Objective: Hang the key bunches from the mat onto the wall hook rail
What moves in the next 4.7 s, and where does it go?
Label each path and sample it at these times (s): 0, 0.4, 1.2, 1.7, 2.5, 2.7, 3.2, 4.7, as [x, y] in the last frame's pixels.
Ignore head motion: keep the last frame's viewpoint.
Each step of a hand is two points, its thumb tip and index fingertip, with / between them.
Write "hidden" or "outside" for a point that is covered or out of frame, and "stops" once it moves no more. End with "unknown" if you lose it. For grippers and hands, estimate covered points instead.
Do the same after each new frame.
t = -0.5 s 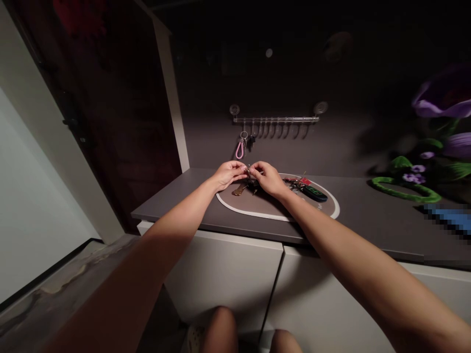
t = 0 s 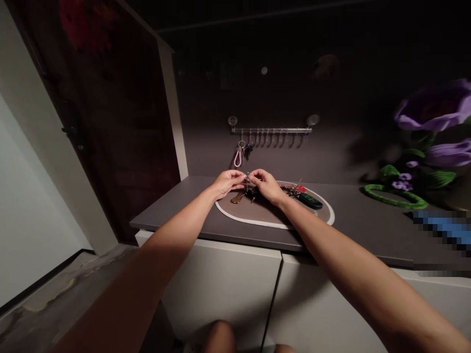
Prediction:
small dark metal key bunch: [247, 182] [251, 179] [255, 150] stops
right hand: [249, 177]/[250, 178] [254, 173]/[255, 175] [260, 143]/[261, 143] [258, 142]/[257, 142] [259, 150]/[258, 150] [258, 154]/[258, 152] [259, 159]/[259, 157] [254, 188]/[251, 189]

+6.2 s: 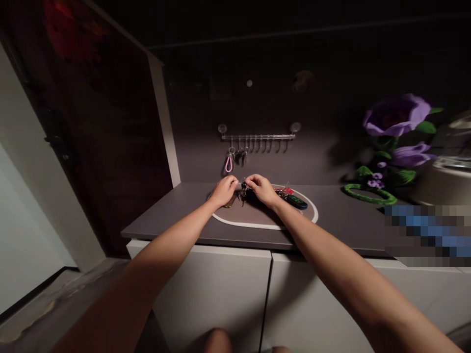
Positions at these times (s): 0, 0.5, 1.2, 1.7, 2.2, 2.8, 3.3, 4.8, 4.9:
black-headed key bunch: [244, 188] [252, 172] [251, 154] stops
key bunch with tan patterned strap: [229, 203] [229, 203] [229, 203] [229, 203] [229, 203] [229, 203] [229, 203] [236, 197] [237, 197]
left hand: [236, 181]/[238, 184] [238, 184]/[239, 187] [237, 184]/[238, 188] [237, 184]/[237, 188] [236, 184]/[237, 188] [236, 184]/[237, 188] [235, 187]/[237, 187] [231, 196]/[237, 197] [231, 197]/[237, 198]
right hand: [246, 181]/[247, 183] [252, 166]/[255, 169] [254, 146]/[253, 148] [253, 148]/[252, 150] [252, 150]/[252, 152] [251, 153]/[251, 154] [252, 165]/[252, 163] [247, 193]/[245, 190] [247, 193]/[245, 191]

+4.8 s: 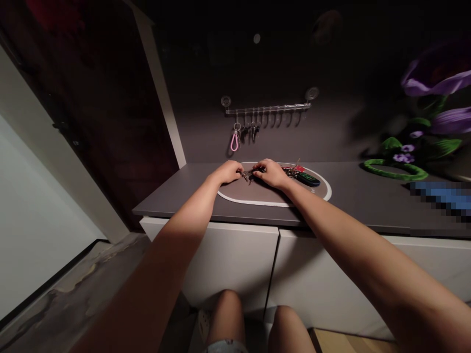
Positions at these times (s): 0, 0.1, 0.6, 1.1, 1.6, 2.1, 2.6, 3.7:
key bunch with tan patterned strap: [244, 176] [244, 176] [246, 176] [246, 171] [243, 168] [245, 172] [247, 171] [264, 136]
left hand: [238, 175]/[244, 177] [238, 176]/[245, 178] [240, 173]/[242, 173] [245, 163]/[247, 165] [247, 155]/[248, 156] [251, 157]/[251, 154] [254, 155]/[252, 155] [250, 159]/[250, 167]
right hand: [255, 172]/[253, 169] [255, 172]/[253, 170] [255, 171]/[253, 169] [255, 165]/[251, 164] [254, 160]/[252, 159] [257, 154]/[256, 156] [257, 153]/[257, 155] [272, 118]/[272, 123]

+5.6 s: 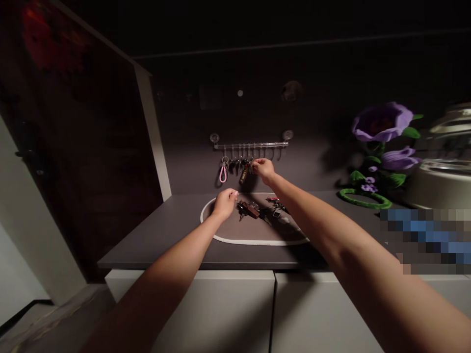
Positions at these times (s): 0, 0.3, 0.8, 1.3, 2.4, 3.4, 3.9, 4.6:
shiny silver key bunch: hidden hidden hidden [254, 203] [253, 200] [253, 196] [256, 196] [259, 182]
left hand: [236, 192]/[238, 197] [236, 191]/[238, 195] [240, 184]/[241, 185] [243, 187]/[244, 191] [245, 190]/[247, 192] [247, 191]/[250, 191] [252, 188]/[253, 191] [246, 184]/[247, 185]
right hand: [252, 163]/[252, 163] [254, 168]/[256, 167] [259, 190]/[259, 192] [253, 202]/[254, 205] [255, 198]/[256, 201] [256, 189]/[256, 189] [257, 187]/[256, 187] [260, 173]/[261, 177]

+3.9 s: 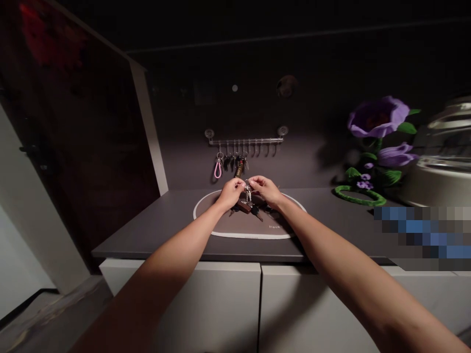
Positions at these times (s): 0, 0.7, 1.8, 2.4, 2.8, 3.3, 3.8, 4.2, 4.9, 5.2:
shiny silver key bunch: [248, 191] [251, 177] [250, 160] [249, 161] stops
key bunch with brown leather fob: [244, 207] [244, 207] [244, 207] [244, 207] [244, 207] [243, 205] [242, 198] [237, 195] [231, 184] [230, 182]
left hand: [245, 184]/[245, 186] [239, 179]/[241, 180] [232, 180]/[235, 182] [233, 182]/[235, 182] [239, 189]/[239, 187] [237, 205]/[242, 201] [238, 197]/[239, 195] [235, 182]/[234, 184] [223, 171]/[226, 171] [222, 170]/[227, 169]
right hand: [249, 182]/[249, 183] [252, 169]/[254, 172] [252, 152]/[252, 154] [253, 159]/[254, 158] [250, 177]/[251, 175] [247, 191]/[248, 192] [246, 190]/[249, 192] [246, 190]/[248, 192] [239, 192]/[241, 193] [238, 193]/[238, 193]

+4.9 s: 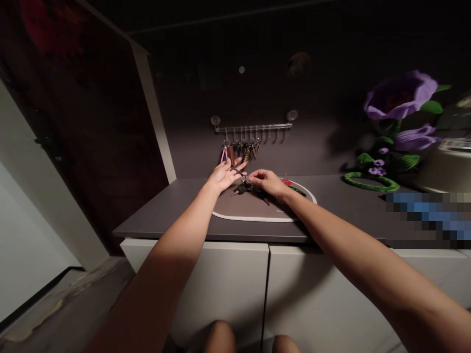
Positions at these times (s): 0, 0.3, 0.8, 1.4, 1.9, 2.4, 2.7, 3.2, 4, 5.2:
key bunch with brown leather fob: [239, 171] [238, 169] [241, 169] [261, 173] [265, 168] [266, 152] [265, 151] [265, 151] [265, 156] [265, 156]
left hand: [231, 158]/[233, 158] [230, 157]/[235, 156] [232, 159]/[233, 159] [255, 179]/[251, 171] [252, 174]/[254, 178] [250, 173]/[252, 178] [250, 173]/[252, 178] [247, 173]/[249, 179] [251, 177]/[254, 179] [257, 191]/[259, 192]
right hand: [248, 178]/[249, 179] [246, 179]/[246, 180] [251, 171]/[251, 173] [265, 160]/[264, 164] [270, 148]/[269, 153] [268, 131]/[269, 140] [268, 132]/[267, 140] [269, 137]/[267, 144] [269, 148]/[269, 148] [268, 183]/[264, 183]

